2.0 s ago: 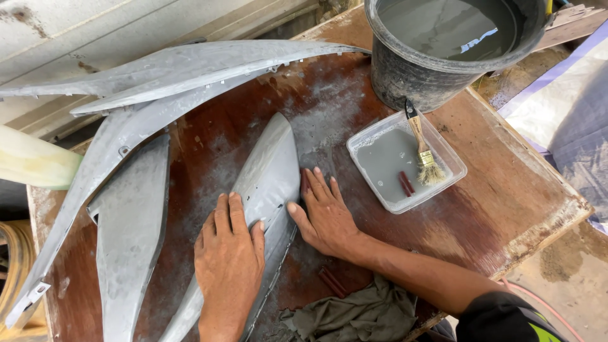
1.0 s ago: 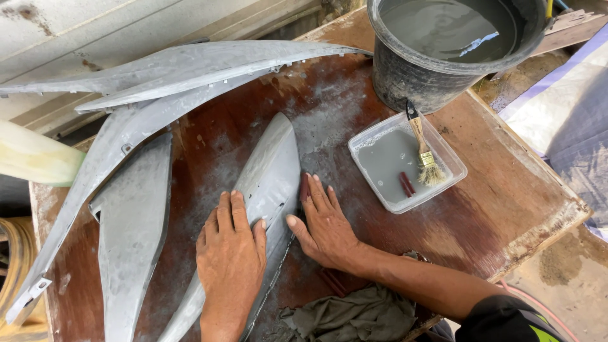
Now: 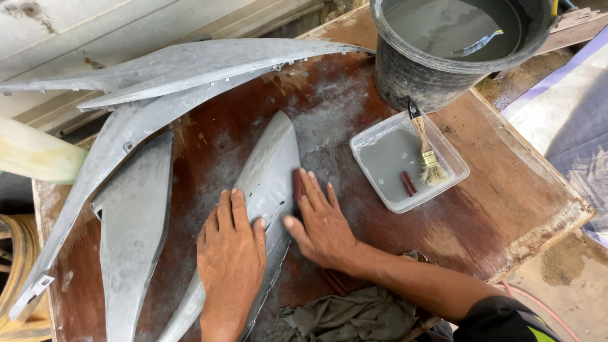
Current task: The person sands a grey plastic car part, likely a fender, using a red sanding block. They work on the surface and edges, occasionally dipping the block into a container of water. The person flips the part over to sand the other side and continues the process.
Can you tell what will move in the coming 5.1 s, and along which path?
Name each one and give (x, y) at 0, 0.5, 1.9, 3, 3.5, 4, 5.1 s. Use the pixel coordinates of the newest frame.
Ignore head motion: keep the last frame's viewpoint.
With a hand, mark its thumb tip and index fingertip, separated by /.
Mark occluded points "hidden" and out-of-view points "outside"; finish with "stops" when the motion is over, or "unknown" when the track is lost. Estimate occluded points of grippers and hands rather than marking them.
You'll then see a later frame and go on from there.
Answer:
red sanding block: (299, 183) (311, 157) (299, 128) (303, 146) (306, 166) (311, 156) (300, 162)
right hand: (289, 219)/(298, 190) (302, 182)/(308, 170) (290, 149)/(294, 133) (291, 172)/(302, 165) (292, 197)/(305, 188) (299, 183)/(309, 165) (297, 190)/(298, 158)

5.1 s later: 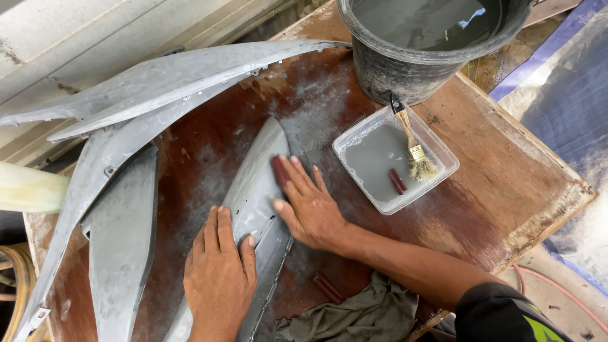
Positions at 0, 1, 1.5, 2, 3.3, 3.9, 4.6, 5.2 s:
grey forked plastic body panel: (255, 202) (257, 205) (259, 205) (260, 204) (265, 200) (249, 221) stops
red sanding block: (280, 171) (284, 142) (286, 140) (282, 158) (285, 154) (332, 146) (379, 139) (282, 205)
left hand: (248, 239)/(221, 212) (251, 240)/(222, 211) (252, 241)/(223, 212) (252, 240)/(223, 212) (252, 238)/(222, 213) (384, 193)/(377, 166) (377, 188)/(364, 173) (204, 248)/(200, 232)
right hand: (279, 201)/(279, 166) (279, 166)/(284, 137) (281, 162)/(286, 161) (280, 186)/(282, 153) (290, 175)/(286, 147) (392, 177)/(376, 156) (384, 155)/(380, 145) (286, 231)/(273, 204)

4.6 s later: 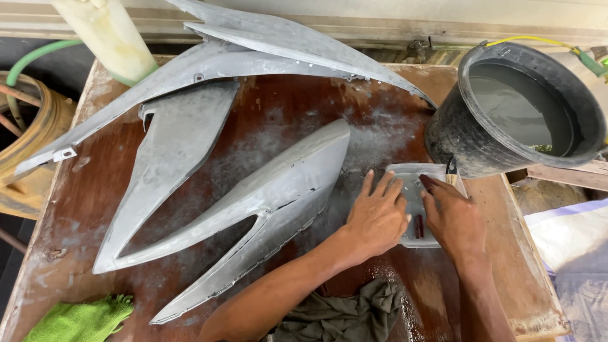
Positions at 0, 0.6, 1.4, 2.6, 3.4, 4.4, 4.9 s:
grey forked plastic body panel: (277, 188) (284, 187) (291, 197) (287, 193) (292, 184) stops
red sanding block: (426, 181) (332, 182) (317, 193) (296, 163) (332, 125) hidden hidden
left hand: (407, 216)/(399, 201) (264, 174)/(262, 161) (262, 183)/(259, 175) (285, 203)/(252, 173) (287, 200)/(253, 172) stops
right hand: (423, 196)/(423, 186) (321, 205)/(326, 177) (307, 212)/(312, 187) (293, 183)/(290, 162) (339, 128)/(336, 128) (354, 109)/(350, 117) (361, 110)/(358, 121)

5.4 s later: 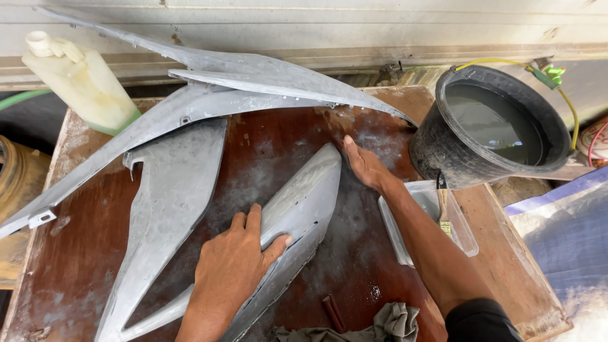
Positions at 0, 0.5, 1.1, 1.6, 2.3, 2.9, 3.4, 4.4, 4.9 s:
grey forked plastic body panel: (284, 216) (287, 218) (286, 216) (287, 216) (286, 216) (287, 213) (288, 215) (275, 229) (274, 232)
red sanding block: hidden (338, 150) (341, 153) (342, 158) (350, 156) (338, 166) (321, 181) (288, 213) (283, 215)
right hand: (349, 140)/(345, 146) (348, 152)/(346, 151) (350, 158)/(343, 150) (348, 168)/(344, 154) (363, 155)/(359, 166) (346, 177)/(334, 162) (325, 200)/(315, 179) (288, 231)/(278, 215) (288, 231)/(274, 217)

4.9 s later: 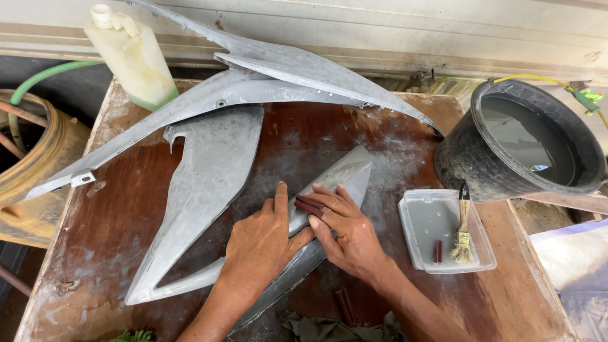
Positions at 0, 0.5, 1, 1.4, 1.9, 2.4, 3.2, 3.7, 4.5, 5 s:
grey forked plastic body panel: (296, 221) (296, 218) (294, 221) (297, 219) (312, 206) (328, 202) (330, 200) (324, 203) (321, 208) (300, 223)
red sanding block: (309, 205) (304, 195) (293, 197) (310, 204) (353, 173) (368, 168) (351, 194) (331, 211) (358, 186) (307, 189)
left hand: (310, 230)/(275, 187) (311, 231)/(272, 184) (313, 230)/(271, 180) (313, 230)/(276, 183) (313, 227)/(285, 191) (314, 223)/(308, 188) (311, 221)/(303, 184) (312, 219)/(305, 184) (312, 224)/(297, 193) (293, 256)/(282, 216)
right hand: (311, 221)/(299, 206) (309, 210)/(299, 198) (299, 207)/(290, 203) (313, 220)/(300, 206) (356, 186)/(347, 170) (361, 186)/(369, 165) (344, 219)/(348, 191) (328, 241)/(328, 207) (350, 209)/(356, 183) (314, 202)/(299, 189)

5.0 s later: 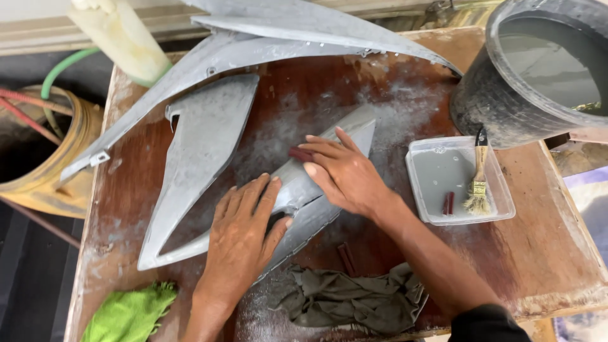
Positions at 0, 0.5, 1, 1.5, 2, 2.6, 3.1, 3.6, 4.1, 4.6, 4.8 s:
grey forked plastic body panel: (294, 188) (282, 204) (264, 240) (263, 246) (242, 251) (241, 226) (238, 214) (236, 216) (243, 207) (224, 178) (221, 173)
red sanding block: (301, 154) (281, 166) (260, 201) (238, 137) (252, 116) (292, 134) (299, 132) (301, 128) (311, 122) (327, 120) (322, 128)
left hand: (290, 220)/(275, 182) (197, 285)/(187, 268) (146, 293)/(139, 273) (117, 304)/(120, 275) (80, 259)/(91, 235) (134, 144)/(151, 138) (156, 141)/(142, 141) (219, 280)/(208, 259) (237, 281)/(242, 262) (195, 239)/(194, 217) (194, 223)/(191, 201)
right hand: (307, 166)/(296, 154) (279, 184)/(299, 175) (259, 228)/(279, 212) (265, 190)/(233, 132) (279, 145)/(254, 117) (304, 160)/(297, 145) (306, 155)/(303, 143) (311, 160)/(296, 127) (327, 152)/(308, 120) (340, 155)/(324, 126) (334, 160)/(321, 134)

